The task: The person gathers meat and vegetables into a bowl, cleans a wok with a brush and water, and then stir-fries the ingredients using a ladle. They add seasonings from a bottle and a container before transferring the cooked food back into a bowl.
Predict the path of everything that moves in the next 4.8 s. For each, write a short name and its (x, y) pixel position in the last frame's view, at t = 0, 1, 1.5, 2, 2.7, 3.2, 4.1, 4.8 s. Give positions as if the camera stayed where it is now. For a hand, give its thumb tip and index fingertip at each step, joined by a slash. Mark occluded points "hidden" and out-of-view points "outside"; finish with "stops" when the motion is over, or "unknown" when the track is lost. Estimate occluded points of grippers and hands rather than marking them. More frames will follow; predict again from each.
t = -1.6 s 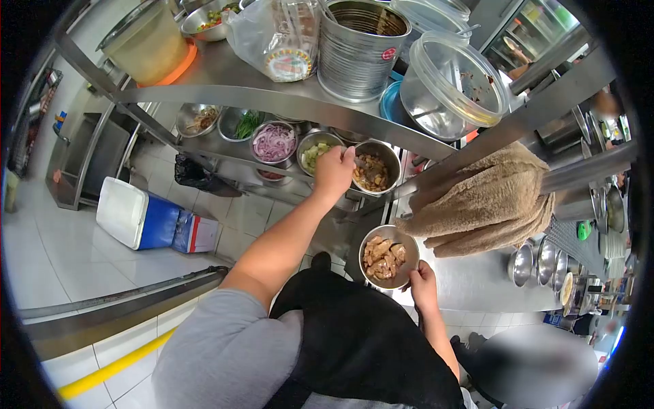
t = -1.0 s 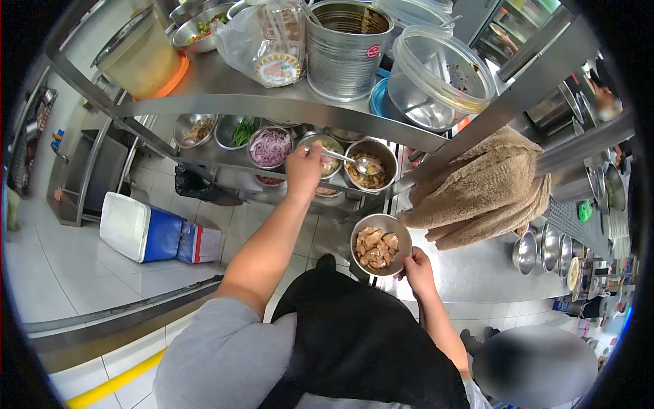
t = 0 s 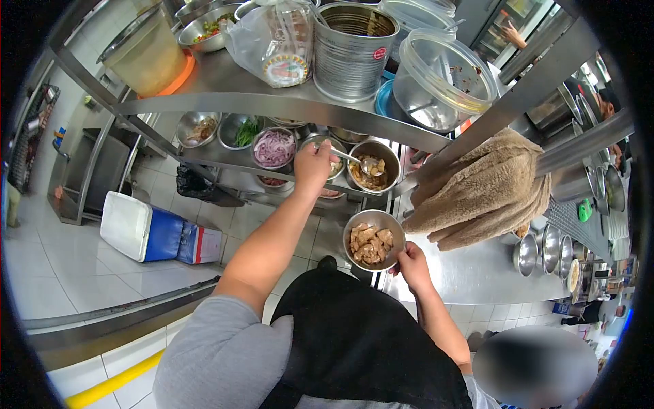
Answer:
steel bowl of meat pieces: (373, 240) (360, 231) (364, 243) (362, 242) (354, 221) (353, 221) (466, 262) (466, 262)
handful of chopped pale green vegetable: hidden hidden (324, 162) (317, 156) (319, 177) (462, 272) stops
left hand: (328, 142)/(331, 152) (351, 151)/(348, 154) (322, 168)/(332, 152) (325, 156)/(325, 151) (331, 177)/(333, 173) (345, 197)/(349, 187) (456, 233)/(455, 195) (440, 246)/(438, 219)
right hand: (397, 252)/(393, 252) (386, 243)/(382, 243) (390, 256)/(387, 256) (388, 255)/(385, 255) (379, 235)/(379, 236) (380, 235)/(380, 238) (439, 284)/(445, 279) (357, 338)/(357, 334)

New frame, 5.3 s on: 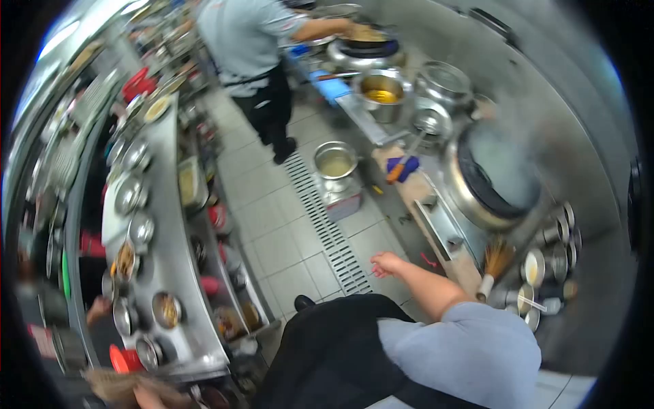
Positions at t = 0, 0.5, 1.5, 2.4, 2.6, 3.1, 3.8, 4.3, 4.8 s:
long steel ladle with wooden grip: (415, 146) (415, 146) (527, 168) (526, 183) (514, 188) (523, 195) (519, 184) (512, 187) (517, 182)
dark blue cloth: (403, 168) (403, 168) (403, 168) (403, 168) (403, 168) (403, 168) (403, 168) (406, 168) (419, 156)
left hand: (141, 370)/(137, 370) (149, 306)/(146, 315) (325, 235)/(316, 226) (488, 188)/(487, 181) (490, 195)/(482, 191) (442, 156)/(447, 139) (384, 148)/(387, 133) (410, 174)/(407, 161) (423, 137)/(425, 141)
right hand: (371, 257)/(371, 263) (414, 171)/(402, 181) (516, 212)/(517, 210) (524, 257)/(531, 248) (514, 258)/(521, 247) (512, 219)/(519, 216) (509, 242)/(516, 236) (501, 244)/(508, 235) (503, 214)/(503, 213)

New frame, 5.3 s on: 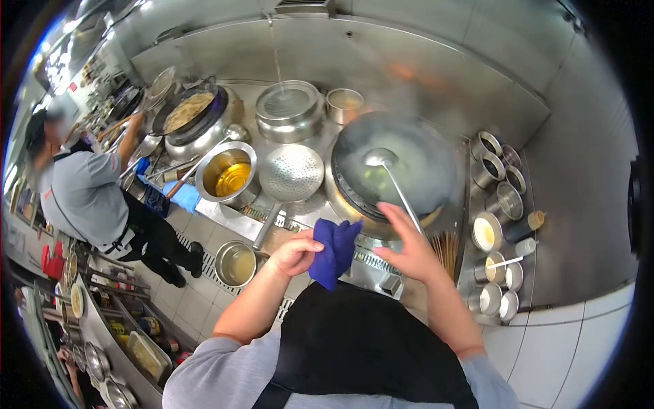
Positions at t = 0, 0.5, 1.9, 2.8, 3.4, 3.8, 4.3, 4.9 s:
long steel ladle with wooden grip: (399, 191) (399, 191) (399, 191) (399, 191) (399, 191) (411, 178) (307, 104) (337, 103)
dark blue cloth: (333, 251) (362, 251) (354, 253) (355, 255) (339, 262) (279, 259) (254, 267) (247, 258)
left hand: (316, 243)/(336, 232) (338, 235)/(348, 227) (339, 232)/(334, 217) (331, 245)/(326, 216) (346, 250)/(341, 252) (271, 237)/(281, 246) (242, 246)/(255, 253) (238, 237)/(248, 246)
right hand: (378, 249)/(384, 210) (380, 247)/(377, 229) (359, 253)/(355, 247) (388, 248)/(378, 246) (372, 253)/(374, 231) (430, 244)/(435, 236) (302, 129)/(305, 130) (344, 114)/(334, 117)

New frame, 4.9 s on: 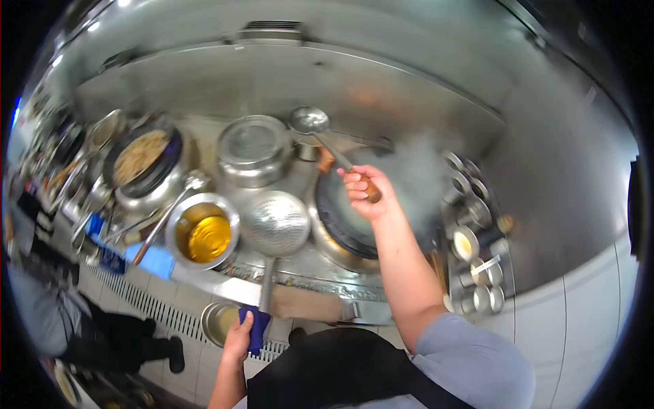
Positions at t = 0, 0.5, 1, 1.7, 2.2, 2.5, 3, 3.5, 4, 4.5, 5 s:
long steel ladle with wooden grip: (331, 149) (481, 251) (497, 256) (468, 226) (410, 234) (437, 238) (422, 236) (430, 234) (429, 232) (398, 242) (401, 247)
large black wok: (374, 202) (374, 202) (374, 202) (384, 205) (394, 207) stops
dark blue cloth: (255, 326) (325, 313) (360, 301) (378, 258) (379, 263) (352, 295) (373, 261) (375, 254) (377, 258) (366, 301) (363, 304)
left hand: (248, 311)/(257, 316) (326, 295)/(326, 303) (359, 282)/(364, 292) (377, 243)/(378, 244) (378, 246)/(379, 254) (350, 278)/(357, 283) (364, 243)/(377, 252) (381, 247)/(380, 246) (382, 243)/(381, 250) (368, 285)/(371, 296) (368, 292)/(368, 299)
right hand: (356, 168)/(345, 172) (485, 282)/(478, 282) (488, 306)/(488, 304) (484, 286)/(481, 275) (435, 279)/(434, 278) (476, 306)/(475, 288) (433, 291)/(436, 277) (433, 301)/(439, 288) (429, 283)/(429, 280) (430, 292)/(421, 287) (434, 306)/(427, 297)

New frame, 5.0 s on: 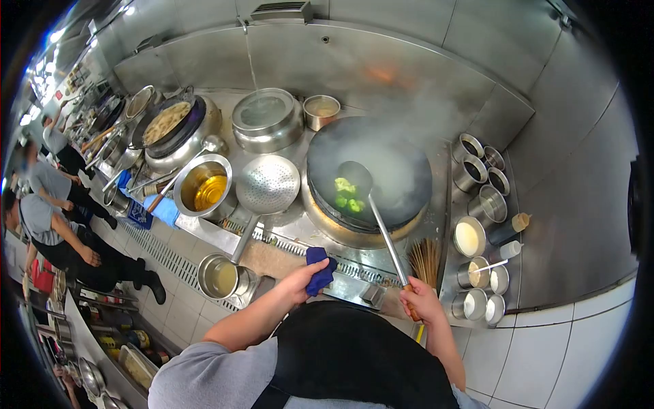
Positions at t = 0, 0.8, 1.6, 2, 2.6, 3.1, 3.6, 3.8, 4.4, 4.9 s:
long steel ladle with wooden grip: (379, 221) (400, 222) (411, 132) (354, 118) (263, 93) (276, 81) (346, 98) (246, 150) (215, 199) (351, 193)
large black wok: (369, 175) (369, 175) (357, 188) (321, 192) (292, 166) (318, 162) (365, 184) (362, 182) (362, 182) (373, 178)
dark blue cloth: (320, 270) (352, 230) (328, 253) (294, 258) (281, 252) (303, 257) (337, 248) (349, 257) (350, 247) (351, 238)
left hand: (326, 258)/(329, 267) (355, 213)/(362, 223) (330, 242)/(333, 243) (295, 248)/(297, 251) (278, 239)/(287, 240) (303, 250)/(314, 250) (341, 241)/(346, 241) (352, 234)/(358, 236) (359, 246)/(368, 239) (354, 226)/(357, 231)
right hand: (401, 293)/(397, 282) (420, 298)/(425, 280) (459, 156)/(460, 153) (411, 128)/(416, 125) (296, 74)/(301, 76) (326, 54)/(325, 50) (399, 179)/(404, 168) (292, 220)/(292, 207) (241, 226)/(241, 226) (377, 260)/(371, 259)

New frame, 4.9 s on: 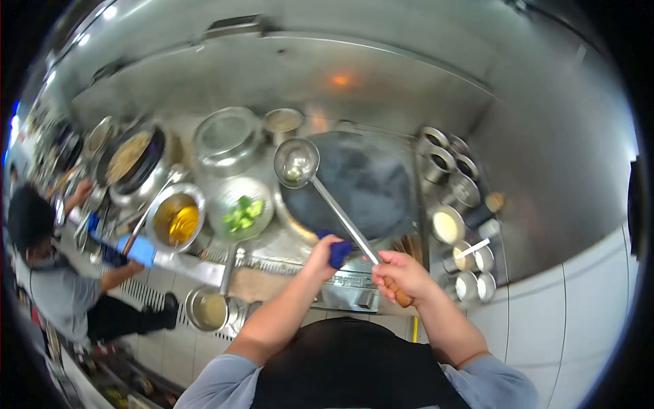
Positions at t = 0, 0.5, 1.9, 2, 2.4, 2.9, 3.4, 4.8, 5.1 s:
long steel ladle with wooden grip: (335, 208) (473, 209) (452, 218) (460, 216) (490, 215) (483, 236) (470, 251) stops
dark blue cloth: (337, 249) (335, 248) (339, 241) (339, 245) (333, 258) (352, 292) (433, 244) stops
left hand: (338, 237)/(342, 241) (337, 236)/(340, 242) (338, 229)/(341, 237) (339, 230)/(341, 238) (327, 239)/(336, 249) (358, 279)/(359, 285) (437, 231)/(435, 241) (436, 235)/(432, 237) (438, 233)/(435, 236)
right hand: (373, 267)/(366, 268) (469, 264)/(467, 257) (475, 257)/(461, 251) (480, 254)/(469, 248) (488, 240)/(485, 239) (482, 289)/(482, 275) (466, 309)/(470, 294) (473, 304)/(478, 290) (470, 306)/(473, 293)

